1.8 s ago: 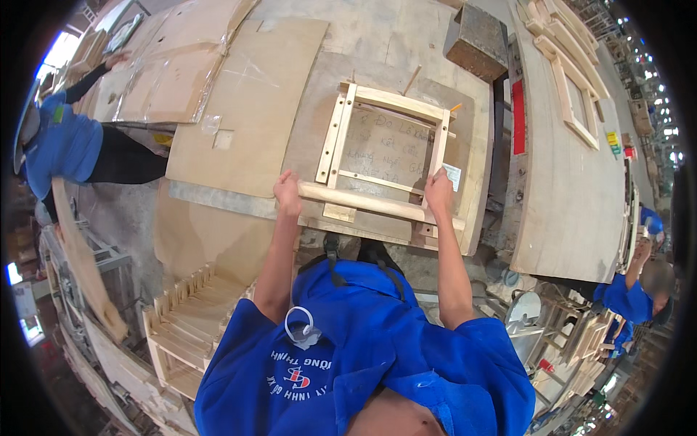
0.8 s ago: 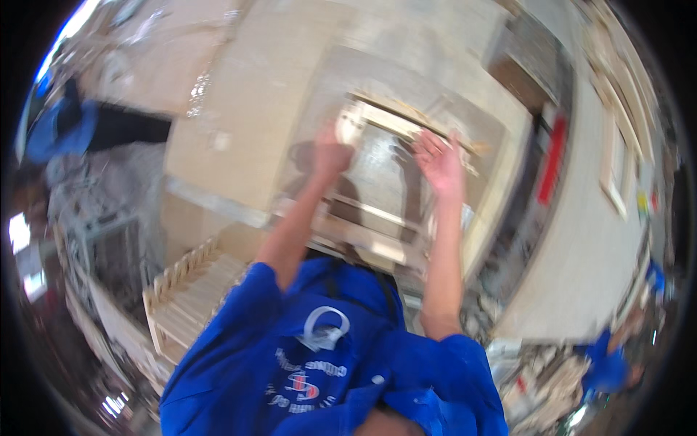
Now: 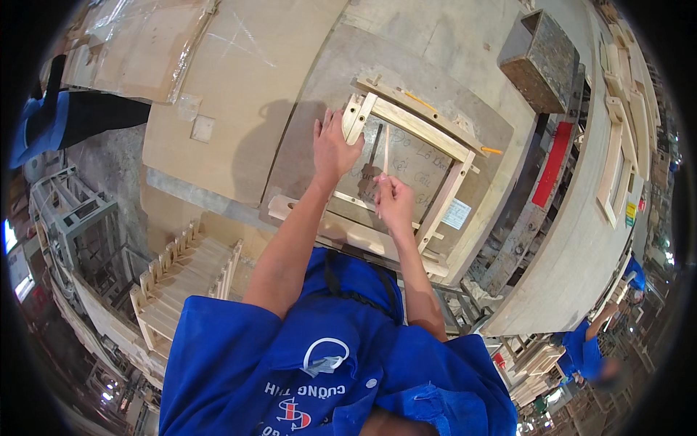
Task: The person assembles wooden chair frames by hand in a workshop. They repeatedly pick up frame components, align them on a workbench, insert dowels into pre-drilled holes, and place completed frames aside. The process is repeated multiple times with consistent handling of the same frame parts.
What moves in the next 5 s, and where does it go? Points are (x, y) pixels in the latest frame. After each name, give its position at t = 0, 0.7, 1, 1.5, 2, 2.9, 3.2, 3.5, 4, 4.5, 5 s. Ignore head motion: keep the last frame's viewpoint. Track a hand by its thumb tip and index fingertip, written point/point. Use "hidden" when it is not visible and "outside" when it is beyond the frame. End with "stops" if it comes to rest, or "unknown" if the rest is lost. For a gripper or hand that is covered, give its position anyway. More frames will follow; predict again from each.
thin wooden stick: (386, 156) (374, 155) (375, 153) (374, 167) (445, 186) (436, 178) (435, 177) (435, 181) (432, 170) (442, 142) (460, 109)
right hand: (383, 175)/(373, 184) (372, 159)/(361, 163) (374, 146)/(365, 153) (370, 174)/(368, 186) (440, 196)/(436, 205) (432, 181)/(427, 187) (432, 175)/(426, 180) (432, 172)/(433, 185) (424, 174)/(423, 190) (455, 141)/(450, 145) (452, 122)/(440, 112)

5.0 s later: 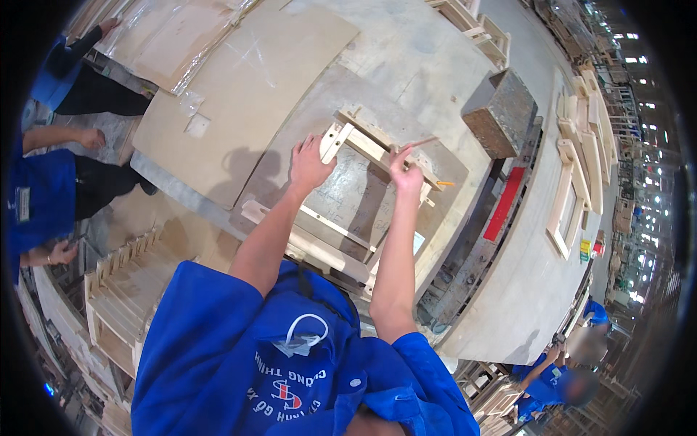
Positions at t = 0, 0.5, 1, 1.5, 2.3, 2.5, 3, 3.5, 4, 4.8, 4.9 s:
wooden chair side frame: (351, 198) (349, 205) (356, 199) (274, 55) (272, 44) hidden hidden hidden hidden hidden hidden
left hand: (333, 160)/(321, 136) (335, 266)/(338, 241) (325, 265)/(326, 241) (310, 119)/(298, 103) (319, 84)/(318, 88) (362, 121)/(359, 118) (370, 154)/(370, 144) (394, 222)/(400, 207) (445, 342)/(460, 340) (444, 343)/(466, 333) (444, 342)/(466, 334)
right hand: (411, 158)/(401, 148) (406, 273)/(399, 279) (428, 293)/(417, 296) (420, 294)/(411, 298) (388, 299)/(386, 302) (383, 309)/(380, 308) (308, 353)/(301, 354) (328, 340)/(322, 340) (334, 376)/(331, 374) (353, 368)/(334, 384) (352, 367)/(334, 383)

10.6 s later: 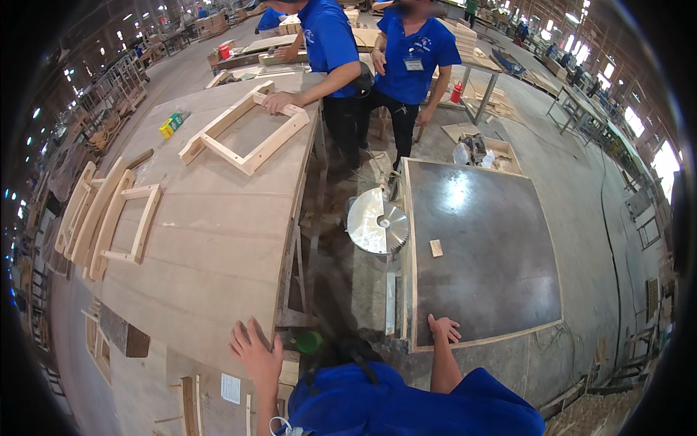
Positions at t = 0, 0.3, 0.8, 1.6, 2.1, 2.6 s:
wooden chair side frame: (246, 129) (246, 129) (246, 129) (246, 129) (226, 158) (277, 263)
left hand: (276, 340)/(250, 321) (276, 340)/(249, 321) (277, 340)/(249, 321) (277, 339)/(250, 321) (254, 189)/(236, 179) (283, 292)/(257, 279)
right hand: (430, 316)/(460, 329) (429, 315)/(460, 328) (429, 317)/(461, 327) (430, 315)/(460, 327) (428, 316)/(460, 326) (427, 315)/(443, 318)

